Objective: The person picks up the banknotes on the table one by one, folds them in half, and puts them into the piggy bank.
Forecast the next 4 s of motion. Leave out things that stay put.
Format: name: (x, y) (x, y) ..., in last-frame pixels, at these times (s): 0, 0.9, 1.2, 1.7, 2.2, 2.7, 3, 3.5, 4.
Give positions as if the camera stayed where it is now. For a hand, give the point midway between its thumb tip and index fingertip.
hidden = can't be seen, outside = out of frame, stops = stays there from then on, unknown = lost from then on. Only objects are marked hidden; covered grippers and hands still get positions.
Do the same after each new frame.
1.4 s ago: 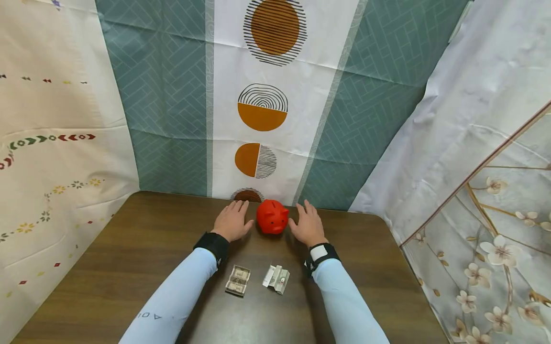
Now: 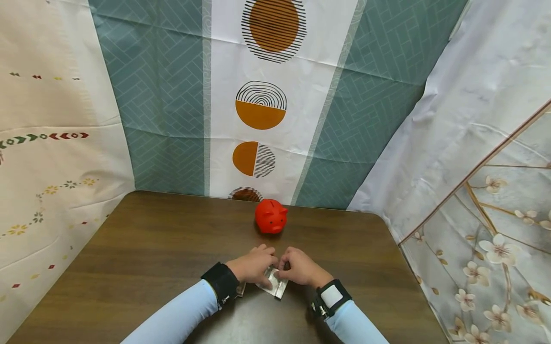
pale green banknote: (275, 283) (276, 247) (271, 240) (269, 237) (270, 239) (273, 240) (273, 239) (274, 238) (276, 235)
left hand: (272, 281) (260, 238) (249, 235) (245, 233) (244, 235) (248, 236) (247, 236) (245, 231) (249, 227)
right hand: (276, 276) (281, 243) (284, 240) (289, 236) (290, 239) (294, 239) (296, 241) (301, 236) (299, 232)

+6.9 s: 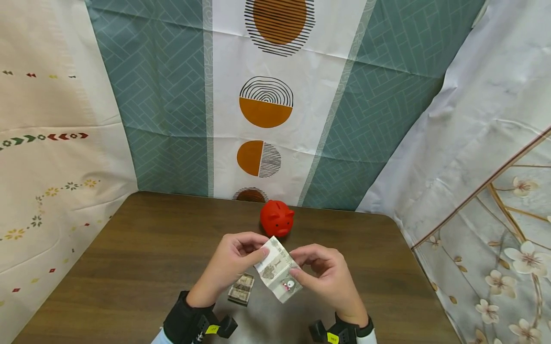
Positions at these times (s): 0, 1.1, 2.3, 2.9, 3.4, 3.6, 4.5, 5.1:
pale green banknote: (279, 269) (278, 245) (280, 266) stops
left hand: (267, 248) (266, 242) (277, 257) (277, 257) (274, 256) (273, 255) (275, 256) (278, 258)
right hand: (291, 264) (288, 247) (281, 257) (281, 257) (288, 256) (290, 255) (288, 254) (283, 258)

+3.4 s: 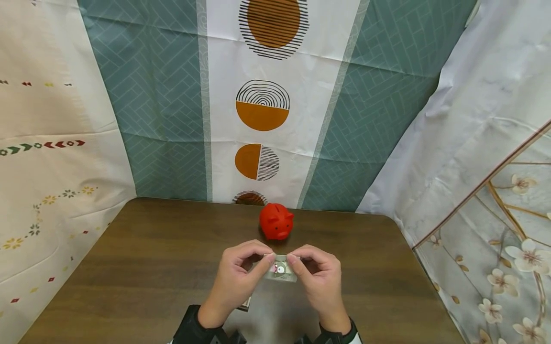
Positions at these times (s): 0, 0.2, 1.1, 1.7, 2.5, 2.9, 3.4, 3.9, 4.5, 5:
pale green banknote: (280, 268) (281, 267) (281, 268) (281, 270) (280, 271) (280, 270) (280, 268) (282, 248) (283, 266) (280, 271)
right hand: (286, 259) (288, 258) (286, 257) (282, 261) (281, 261) (284, 259) (289, 255) (283, 248) (283, 255) (280, 258)

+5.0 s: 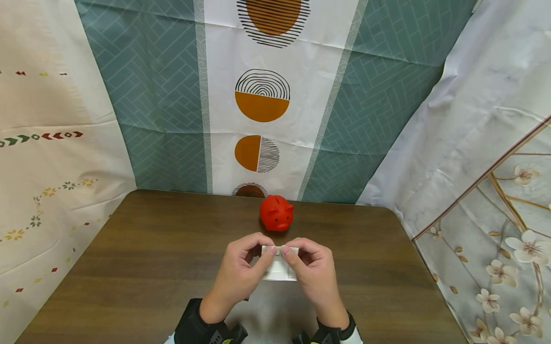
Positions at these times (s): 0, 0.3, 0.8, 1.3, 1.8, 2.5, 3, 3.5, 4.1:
pale green banknote: (280, 264) (280, 268) (279, 267) (277, 265) (278, 263) (287, 241) (278, 253) (278, 262) (276, 259)
left hand: (274, 252) (275, 255) (273, 253) (269, 251) (268, 249) (284, 256) (270, 245) (275, 251) (269, 247)

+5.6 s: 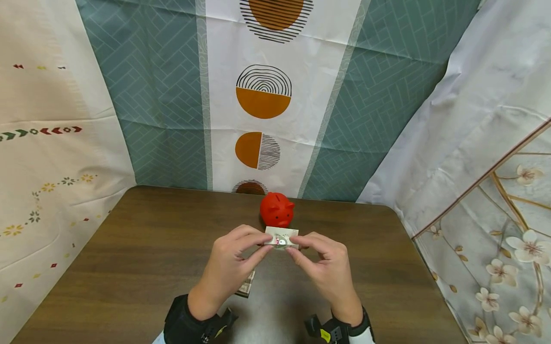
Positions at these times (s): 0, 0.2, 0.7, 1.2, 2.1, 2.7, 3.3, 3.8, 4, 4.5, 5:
pale green banknote: (282, 238) (282, 239) (283, 252) (281, 256) (281, 254) (280, 247) (281, 236) (282, 253) (282, 253) (281, 260) (279, 254)
left hand: (271, 246) (271, 247) (274, 253) (277, 256) (270, 249) (282, 252) (279, 245) (276, 247) (276, 248) (276, 253) (270, 248)
right hand: (286, 247) (286, 250) (288, 254) (281, 257) (288, 253) (290, 239) (288, 240) (283, 247) (282, 249) (280, 253) (285, 249)

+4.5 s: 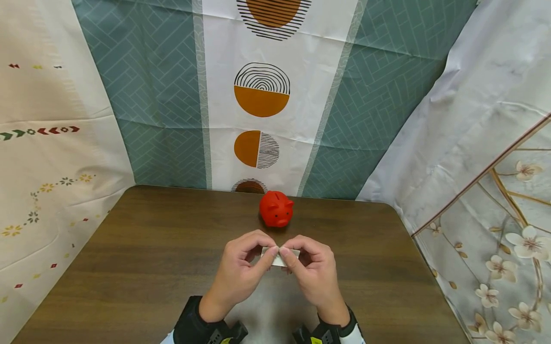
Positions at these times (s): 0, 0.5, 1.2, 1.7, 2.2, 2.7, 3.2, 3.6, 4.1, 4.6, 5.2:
pale green banknote: (280, 258) (278, 252) (278, 249) (278, 254) (277, 256) (284, 235) (282, 244) stops
left hand: (275, 251) (269, 247) (265, 244) (270, 249) (272, 251) (281, 249) (274, 245) (277, 251) (275, 249) (272, 248) (271, 246)
right hand: (279, 252) (284, 248) (289, 244) (283, 249) (280, 247) (278, 243) (280, 249) (281, 249) (282, 249) (286, 247) (278, 253)

